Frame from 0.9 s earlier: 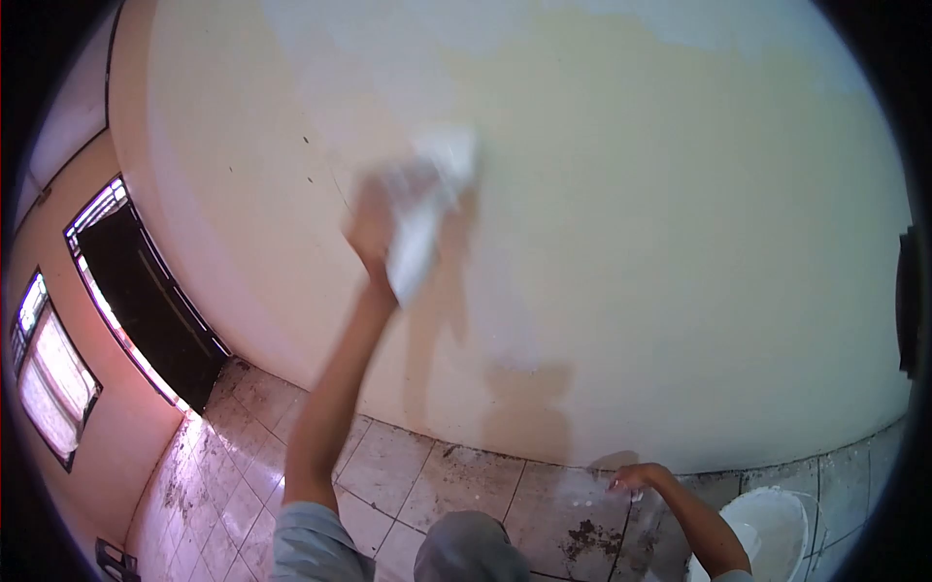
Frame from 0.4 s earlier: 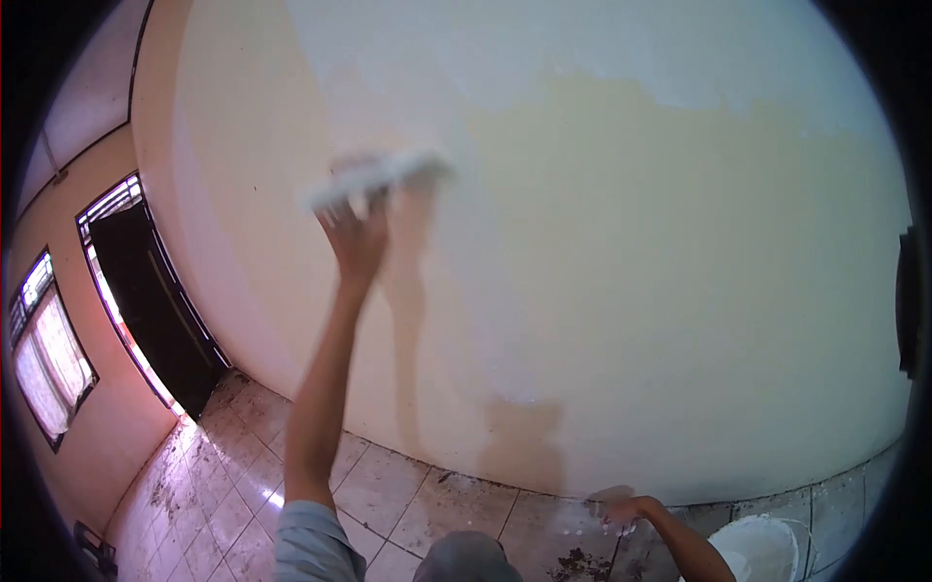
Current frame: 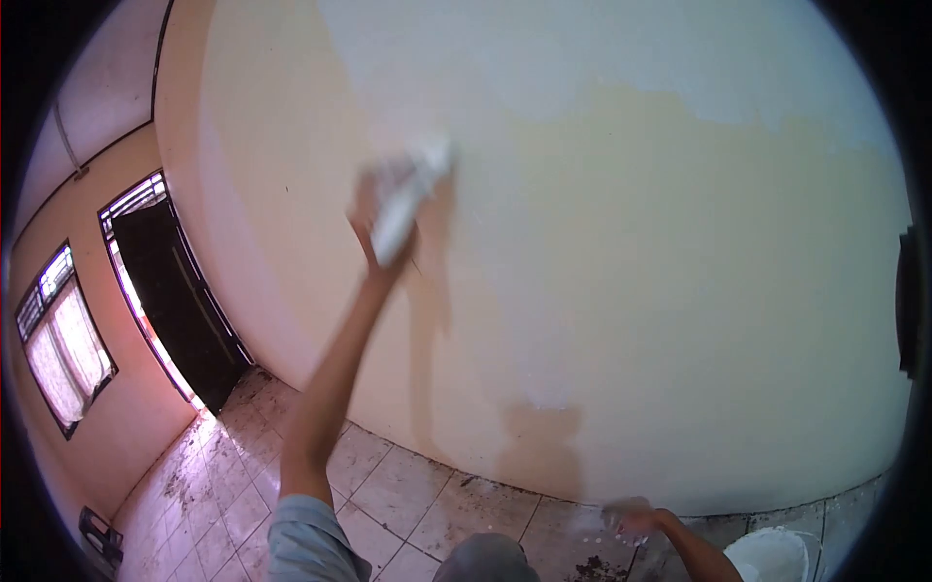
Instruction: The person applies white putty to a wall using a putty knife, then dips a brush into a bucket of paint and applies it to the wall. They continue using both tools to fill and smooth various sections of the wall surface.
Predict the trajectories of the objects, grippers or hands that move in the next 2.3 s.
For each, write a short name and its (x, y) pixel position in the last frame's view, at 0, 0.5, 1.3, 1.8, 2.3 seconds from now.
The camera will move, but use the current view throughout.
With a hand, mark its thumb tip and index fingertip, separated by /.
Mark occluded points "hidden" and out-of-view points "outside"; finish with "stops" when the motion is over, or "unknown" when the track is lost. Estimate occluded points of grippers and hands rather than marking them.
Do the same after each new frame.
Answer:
white putty-covered trowel: (409, 198) (378, 185) (494, 362) (500, 398) (514, 435)
left hand: (416, 198)/(416, 184) (380, 203)/(371, 185) (494, 351)/(497, 341) (493, 393)/(493, 381) (513, 429)/(520, 422)
right hand: (620, 535)/(613, 537) (622, 534)/(615, 535) (629, 533)/(625, 532) (632, 539)/(628, 538) (640, 540)/(638, 541)

